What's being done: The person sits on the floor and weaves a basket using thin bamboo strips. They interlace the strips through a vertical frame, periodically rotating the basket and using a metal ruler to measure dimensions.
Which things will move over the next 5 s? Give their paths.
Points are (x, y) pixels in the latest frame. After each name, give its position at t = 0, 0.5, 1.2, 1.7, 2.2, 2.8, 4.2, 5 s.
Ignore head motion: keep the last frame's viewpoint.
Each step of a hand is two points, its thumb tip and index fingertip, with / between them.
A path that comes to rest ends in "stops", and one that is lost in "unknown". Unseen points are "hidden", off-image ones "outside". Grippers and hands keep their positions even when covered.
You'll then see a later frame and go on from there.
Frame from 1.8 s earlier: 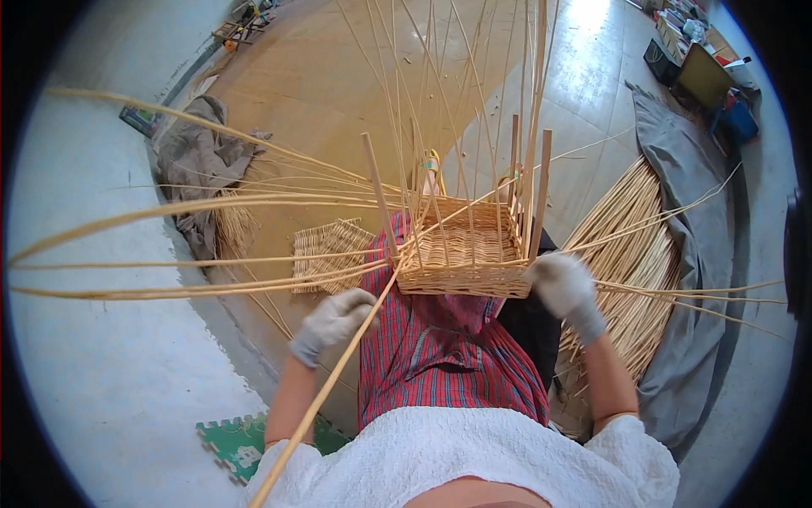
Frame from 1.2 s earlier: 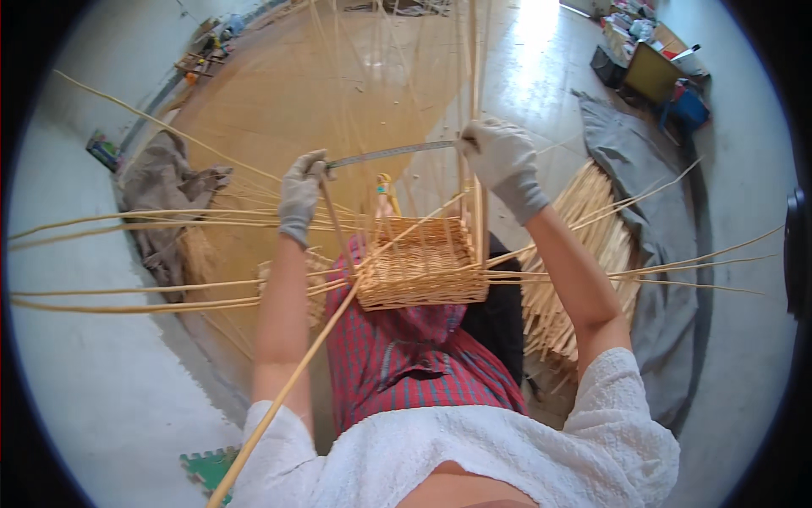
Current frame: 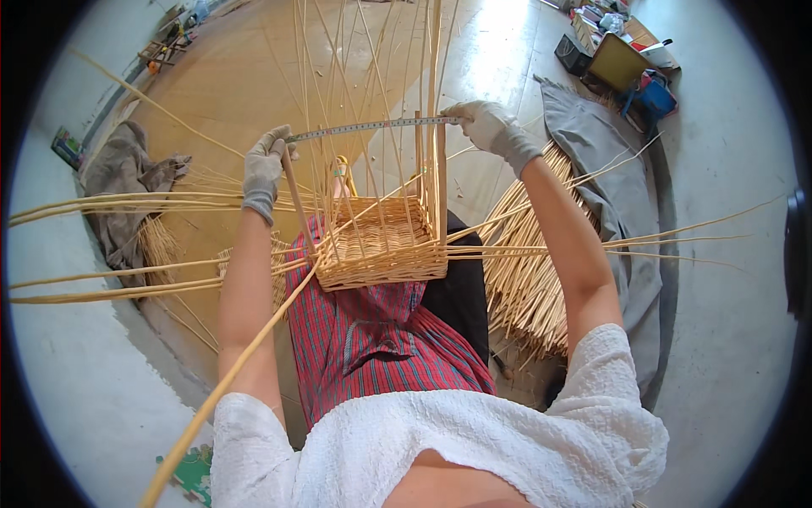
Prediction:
white retractable tape measure: (373, 124) (356, 126) (461, 351) stops
left hand: (282, 139)/(288, 128) (259, 142)/(257, 132) (441, 265)/(435, 218) (438, 274)/(434, 223) (352, 238)/(361, 237) (462, 187)/(452, 169) (329, 294)/(311, 266) (331, 292)/(313, 263)
right hand: (463, 123)/(448, 114) (455, 136)/(443, 111) (513, 215)/(510, 207) (507, 238)/(506, 229) (424, 244)/(442, 229) (436, 222)/(441, 214) (297, 156)/(297, 126) (267, 174)/(278, 167)

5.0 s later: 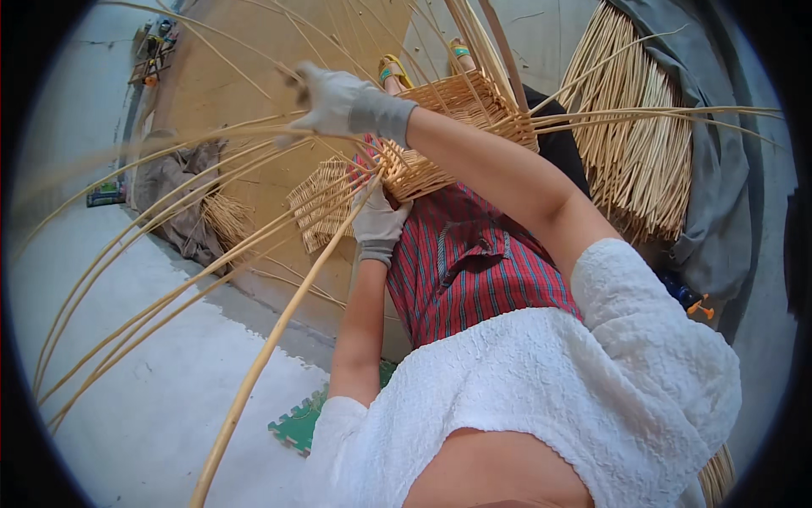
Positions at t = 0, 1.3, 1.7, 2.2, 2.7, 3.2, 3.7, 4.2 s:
woven wicker basket: (454, 127) (454, 134) (445, 129) (444, 127) (445, 134) (439, 142) (458, 141) (444, 145)
left hand: (409, 200)/(380, 175) (422, 148)/(427, 157) (426, 141)/(417, 154) (448, 126)/(435, 121) (471, 124)/(472, 140) (340, 186)/(344, 186) (337, 184)/(358, 166) (355, 158)/(362, 140)
right hand: (286, 102)/(299, 91) (382, 89)/(347, 65) (508, 113)/(501, 108) (543, 103)/(546, 98) (531, 81)/(528, 61) (498, 138)/(494, 104) (381, 337)/(386, 317) (479, 117)/(464, 120)

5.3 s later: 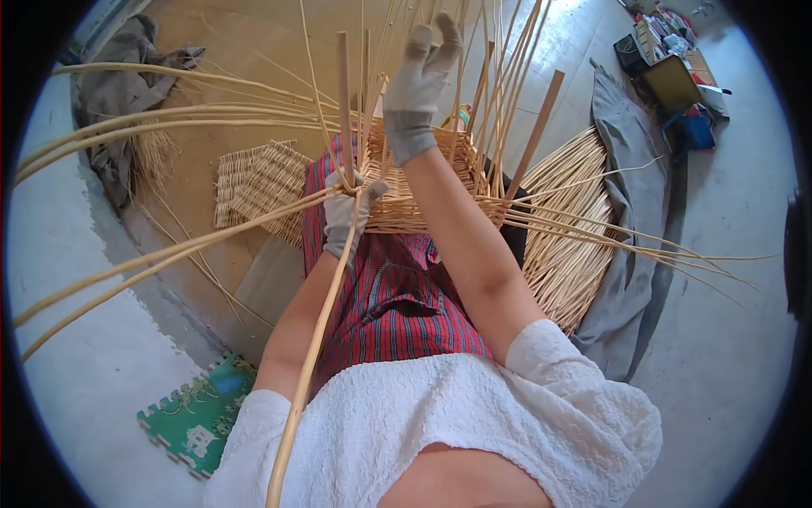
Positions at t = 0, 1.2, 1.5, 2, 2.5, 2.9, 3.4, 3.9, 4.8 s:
woven wicker basket: (429, 182) (437, 186) (457, 190) (434, 186) (440, 192) (433, 182) (429, 181) (422, 183) (428, 188)
left hand: (382, 181)/(358, 179) (430, 173)/(411, 161) (457, 163)/(447, 146) (479, 187)/(469, 186) (342, 191)/(336, 169) (363, 213)/(356, 190) (405, 178)/(403, 180) (419, 178)/(406, 193) (455, 192)/(438, 181)
right hand: (402, 39)/(433, 15) (525, 202)/(524, 189) (554, 205)/(559, 202) (537, 169)/(549, 148) (281, 302)/(270, 288) (489, 183)/(495, 179) (428, 90)/(426, 59) (493, 209)/(489, 203) (522, 237)/(512, 233)

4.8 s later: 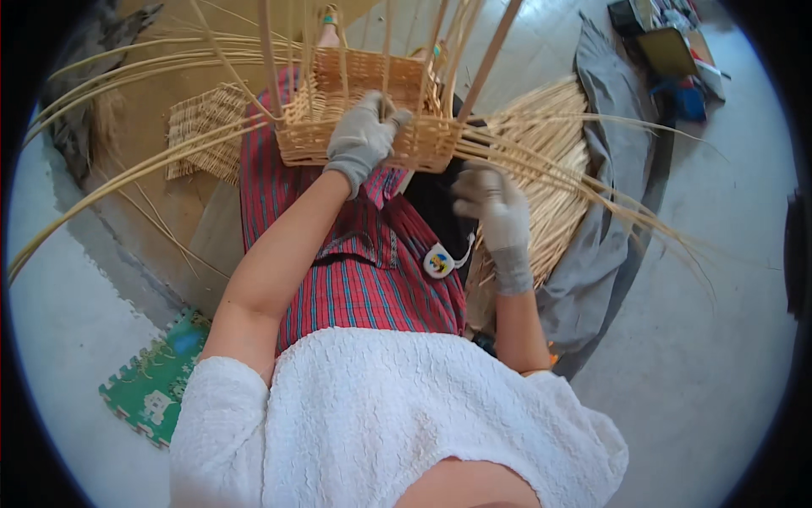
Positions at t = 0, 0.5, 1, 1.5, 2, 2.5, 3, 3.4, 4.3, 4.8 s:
woven wicker basket: (368, 112) (366, 113) (365, 107) (365, 104) (353, 101) (353, 104) (345, 98) (341, 94) (362, 104) (372, 106)
left hand: (405, 119)/(386, 109) (414, 137)/(439, 106) (251, 125)/(253, 136) (232, 78)/(276, 75) (321, 136)/(302, 117) (321, 114)/(300, 111) (325, 104)/(304, 107) (306, 137)/(292, 134) (383, 87)/(357, 76) (427, 111)/(421, 108)
right hand: (480, 171)/(469, 167) (499, 136)/(499, 134) (276, 198)/(259, 171) (403, 113)/(391, 120) (404, 120)/(406, 107) (329, 32)/outside (345, 4)/outside (439, 93)/(440, 80) (463, 120)/(451, 115) (487, 46)/(505, 13)

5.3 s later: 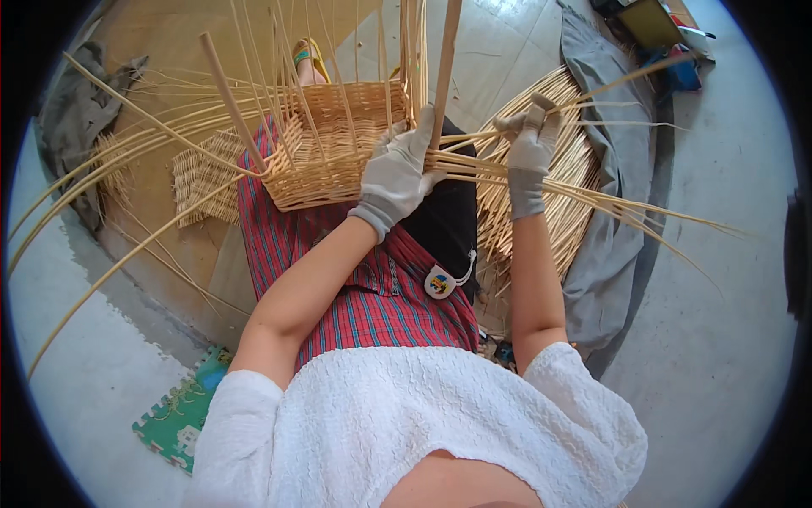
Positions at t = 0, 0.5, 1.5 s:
left hand: (435, 162)/(427, 105) (388, 139)/(386, 124) (230, 174)/(249, 158)
right hand: (536, 113)/(533, 101) (429, 135)/(446, 111) (196, 174)/(208, 144)

